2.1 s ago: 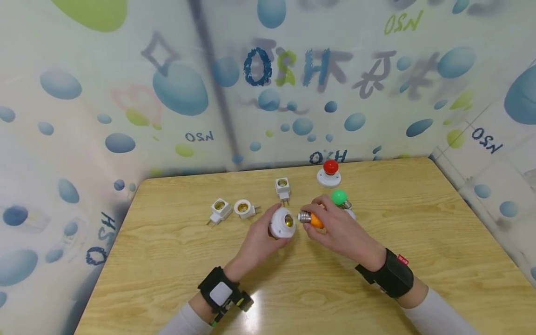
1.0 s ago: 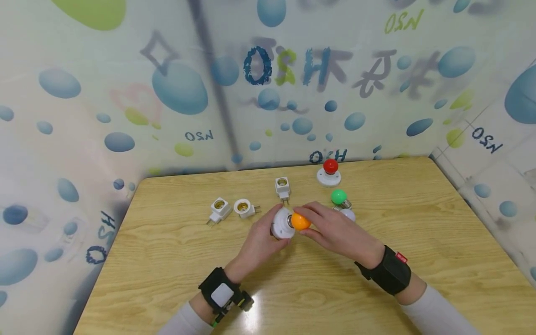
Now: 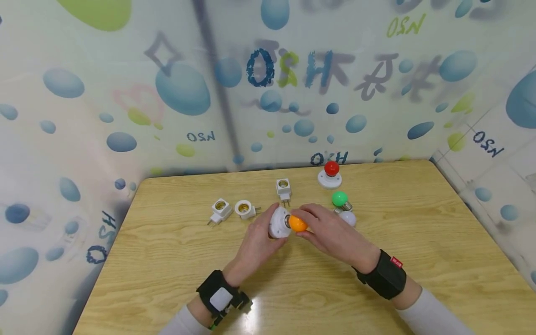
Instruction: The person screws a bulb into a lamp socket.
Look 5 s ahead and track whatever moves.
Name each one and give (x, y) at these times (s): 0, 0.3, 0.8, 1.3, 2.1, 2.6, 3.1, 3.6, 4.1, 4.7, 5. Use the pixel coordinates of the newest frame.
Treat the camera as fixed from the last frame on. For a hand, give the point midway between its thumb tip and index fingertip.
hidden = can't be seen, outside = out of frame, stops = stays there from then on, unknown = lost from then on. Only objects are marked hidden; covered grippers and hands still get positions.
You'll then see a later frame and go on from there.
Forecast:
left hand: (278, 221) (279, 222) (278, 217) (280, 223) (282, 230) (283, 230) stops

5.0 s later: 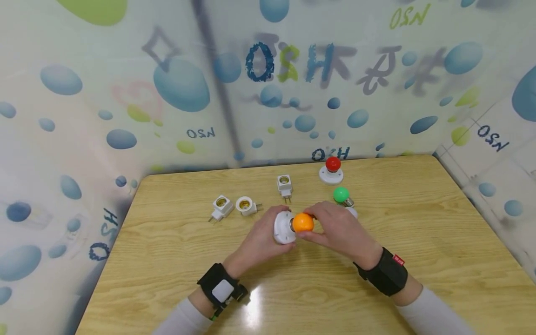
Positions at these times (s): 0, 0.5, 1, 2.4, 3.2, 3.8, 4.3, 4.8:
orange bulb: (303, 222) (302, 228) (305, 225) (302, 224) (304, 229) (303, 223) (306, 218) (319, 206)
white round-base lamp socket: (285, 228) (284, 231) (286, 233) (287, 235) (286, 237) (286, 231) (289, 224) (304, 211)
left hand: (288, 227) (287, 231) (290, 233) (293, 235) (292, 238) (290, 231) (289, 220) (273, 217)
right hand: (297, 226) (294, 232) (295, 230) (291, 223) (294, 231) (292, 226) (297, 221) (311, 211)

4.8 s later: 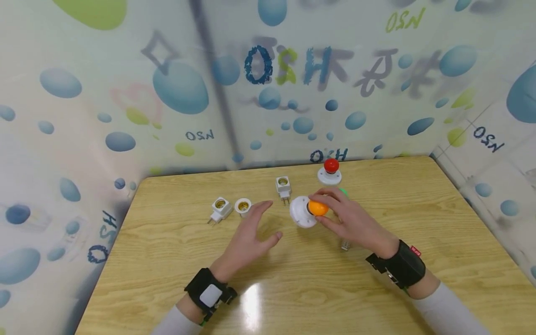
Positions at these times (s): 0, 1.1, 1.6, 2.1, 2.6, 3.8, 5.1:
orange bulb: (317, 207) (361, 166) stops
white round-base lamp socket: (302, 212) (351, 178) (356, 176) stops
round white plug-in socket: (243, 207) (243, 207) (243, 207) (243, 207) (243, 207) (263, 211) (274, 237)
left hand: (272, 218) (256, 218) (256, 219) (256, 219) (252, 212) (261, 215) (273, 240)
right hand: (309, 211) (353, 167) (356, 166) (354, 167) (355, 168) (344, 195) (332, 192)

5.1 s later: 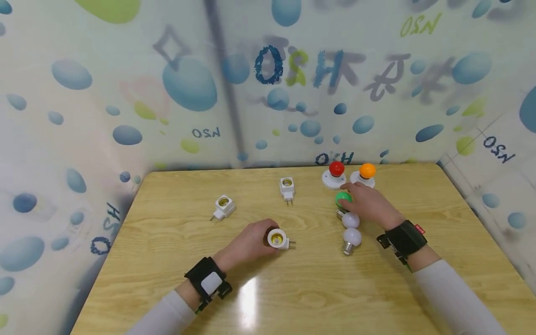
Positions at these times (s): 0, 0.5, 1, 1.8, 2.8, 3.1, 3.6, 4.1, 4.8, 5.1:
round white plug-in socket: (278, 239) (277, 238) (277, 239) (282, 237) (284, 236) (284, 235) stops
green bulb: (343, 198) (343, 197) (342, 192) (309, 221) (297, 231) (297, 230) (303, 230) (304, 230) (300, 234) (302, 230)
left hand: (275, 242) (275, 242) (275, 244) (277, 241) (282, 240) (284, 239) stops
right hand: (337, 196) (336, 197) (335, 190) (301, 222) (291, 234) (292, 232) (298, 234) (298, 230) (294, 237) (296, 234)

